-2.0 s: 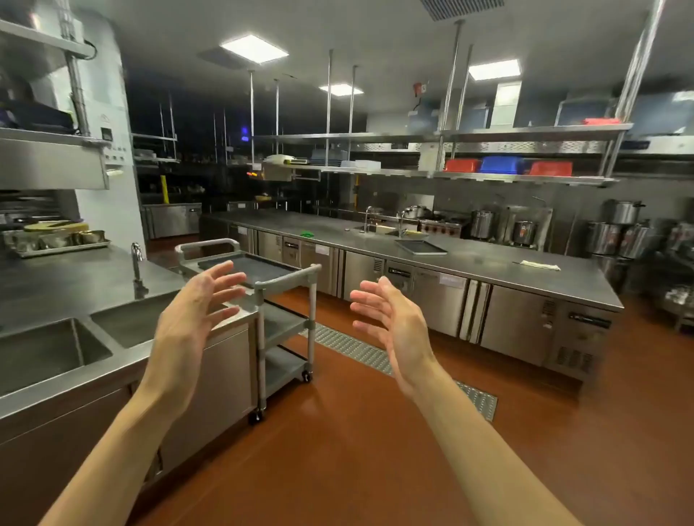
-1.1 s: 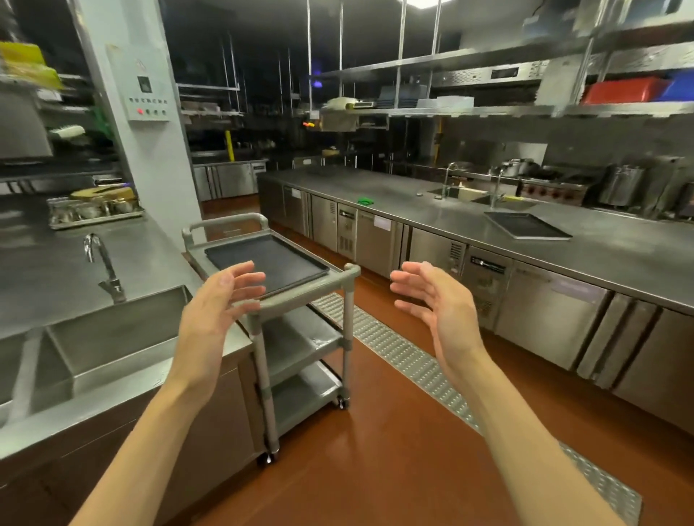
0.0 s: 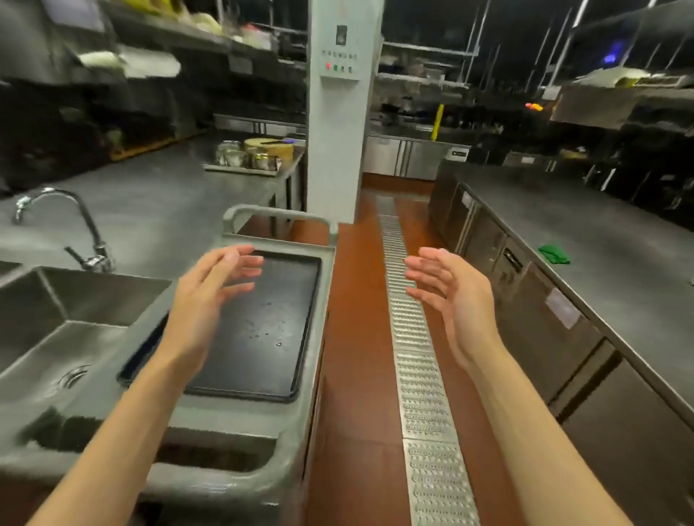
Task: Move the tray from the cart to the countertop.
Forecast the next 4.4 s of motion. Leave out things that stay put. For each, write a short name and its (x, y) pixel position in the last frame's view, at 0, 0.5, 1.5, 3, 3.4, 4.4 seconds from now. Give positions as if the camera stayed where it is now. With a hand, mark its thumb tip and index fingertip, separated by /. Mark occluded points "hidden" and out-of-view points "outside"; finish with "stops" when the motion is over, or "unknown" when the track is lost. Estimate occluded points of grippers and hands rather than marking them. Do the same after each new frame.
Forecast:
black baking tray: (239, 323) (239, 323) (239, 323) (253, 306) (261, 294) (318, 161)
left hand: (234, 254)/(255, 248) (283, 246)/(288, 242) (296, 289)/(293, 288) (297, 352)/(284, 330) (294, 333)/(287, 315) (323, 186)/(322, 178)
right hand: (437, 251)/(417, 252) (385, 207)/(372, 212) (312, 237)/(308, 242) (320, 277)/(297, 272) (321, 266)/(306, 265) (358, 173)/(352, 164)

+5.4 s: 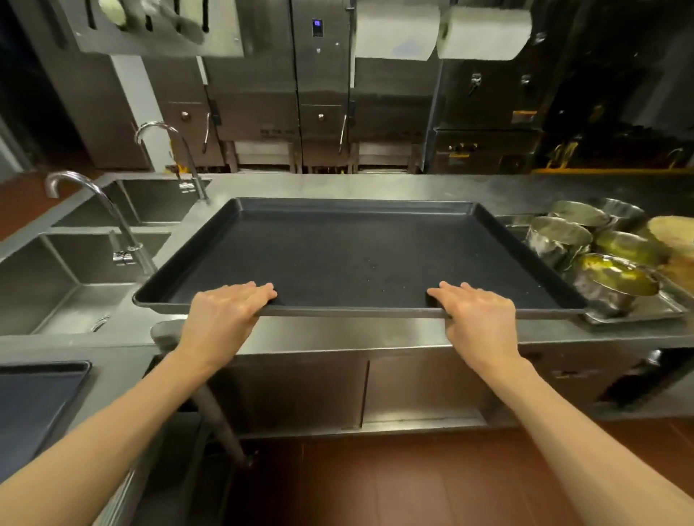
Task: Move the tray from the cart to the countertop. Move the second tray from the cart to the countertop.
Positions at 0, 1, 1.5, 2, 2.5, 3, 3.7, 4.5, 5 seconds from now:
black baking tray: (358, 255) (356, 277) (355, 284) (352, 286) (285, 305) stops
left hand: (255, 311)/(267, 292) (293, 313)/(305, 298) (299, 336)/(313, 312) (320, 335)/(313, 320) (317, 243)/(322, 244) (98, 398)/(132, 379) unknown
right hand: (454, 316)/(438, 296) (423, 313)/(407, 298) (414, 337)/(406, 316) (398, 331)/(399, 318) (394, 247)/(389, 249) (317, 267)/(302, 277) unknown

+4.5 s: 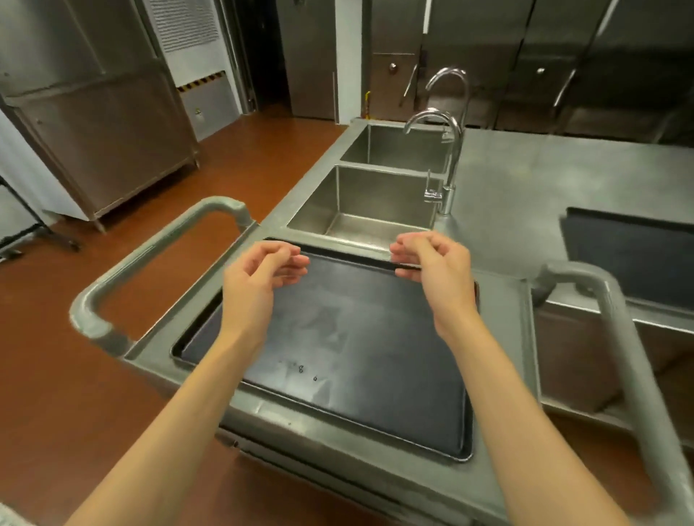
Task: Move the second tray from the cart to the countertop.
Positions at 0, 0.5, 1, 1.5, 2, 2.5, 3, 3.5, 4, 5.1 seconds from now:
black baking tray: (342, 342) (342, 342) (321, 329) (317, 326) (320, 327) (337, 311) (502, 213) outside outside outside
left hand: (285, 251)/(299, 252) (271, 358)/(273, 360) (241, 399)/(254, 391) (202, 375)/(240, 343) (214, 376)/(249, 342) (236, 324)/(254, 316) (374, 235)/(385, 226) (681, 240)/(688, 231) outside (673, 268)/(692, 254)
right hand: (407, 244)/(396, 244) (370, 387)/(363, 392) (362, 433)/(364, 426) (353, 421)/(358, 415) (390, 456)/(382, 399) (429, 437)/(408, 390) outside/(690, 343) outside outside outside

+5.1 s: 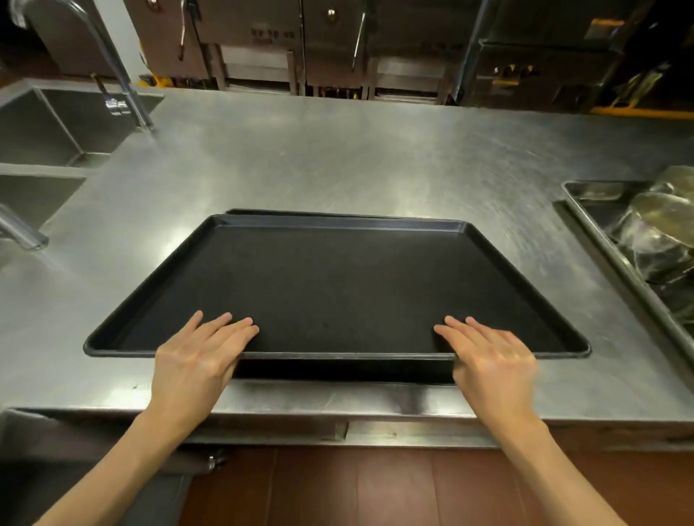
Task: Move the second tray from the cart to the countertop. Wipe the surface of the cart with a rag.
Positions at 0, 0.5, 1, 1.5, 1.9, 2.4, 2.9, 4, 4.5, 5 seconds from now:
left hand: (228, 352)/(246, 327) (249, 341)/(264, 326) (251, 334)/(265, 317) (284, 368)/(280, 337) (288, 370)/(278, 347) (294, 344)/(286, 324) (251, 347)/(249, 326) unknown
right hand: (476, 352)/(441, 331) (478, 349)/(443, 331) (469, 340)/(437, 323) (431, 371)/(436, 338) (415, 377)/(429, 350) (404, 343)/(410, 322) (420, 330)/(419, 309) unknown

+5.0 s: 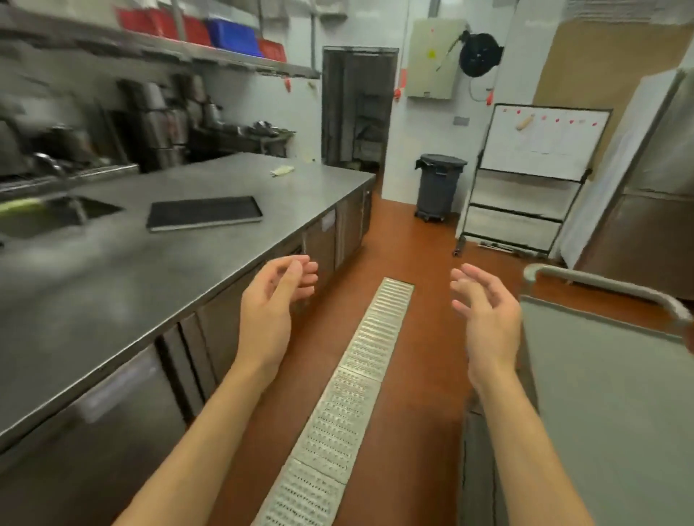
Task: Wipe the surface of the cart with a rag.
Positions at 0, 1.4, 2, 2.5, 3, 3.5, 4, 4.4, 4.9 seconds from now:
green rag: hidden outside outside outside (256, 482) outside outside outside outside
left hand: (295, 264)/(310, 262) outside outside outside (257, 466)/(283, 439) unknown
right hand: (460, 281)/(459, 265) outside outside outside (245, 511)/(312, 465) unknown

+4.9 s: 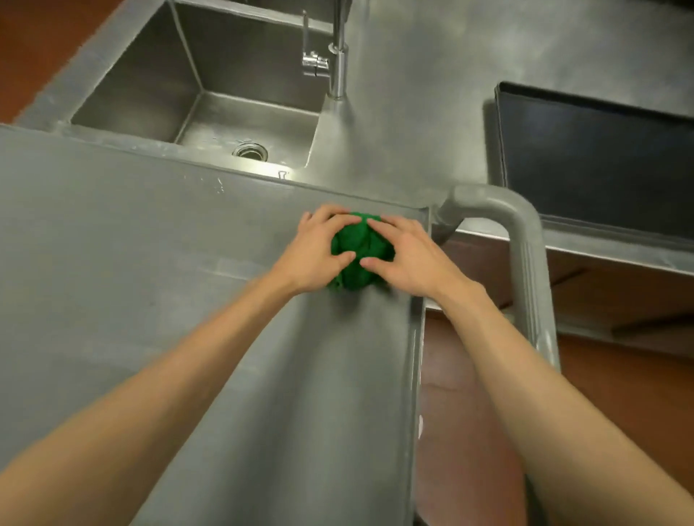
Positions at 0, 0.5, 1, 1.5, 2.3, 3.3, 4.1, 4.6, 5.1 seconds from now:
green rag: (360, 249) (360, 237) (368, 210) (366, 243) (346, 371) (324, 507) (293, 481) (253, 366) (240, 264)
left hand: (352, 258)/(356, 224) (348, 241)/(364, 208) (359, 212)/(368, 181) (359, 243)/(367, 220) (334, 385)/(343, 347) (312, 524)/(333, 470) (276, 475)/(298, 429) (240, 352)/(263, 322) (241, 234)/(256, 208)
right hand: (363, 261)/(372, 214) (377, 247)/(380, 211) (368, 220)/(382, 185) (368, 253)/(379, 224) (345, 393)/(360, 348) outside/(344, 473) (286, 495)/(316, 443) (251, 371)/(279, 335) (249, 246)/(279, 225)

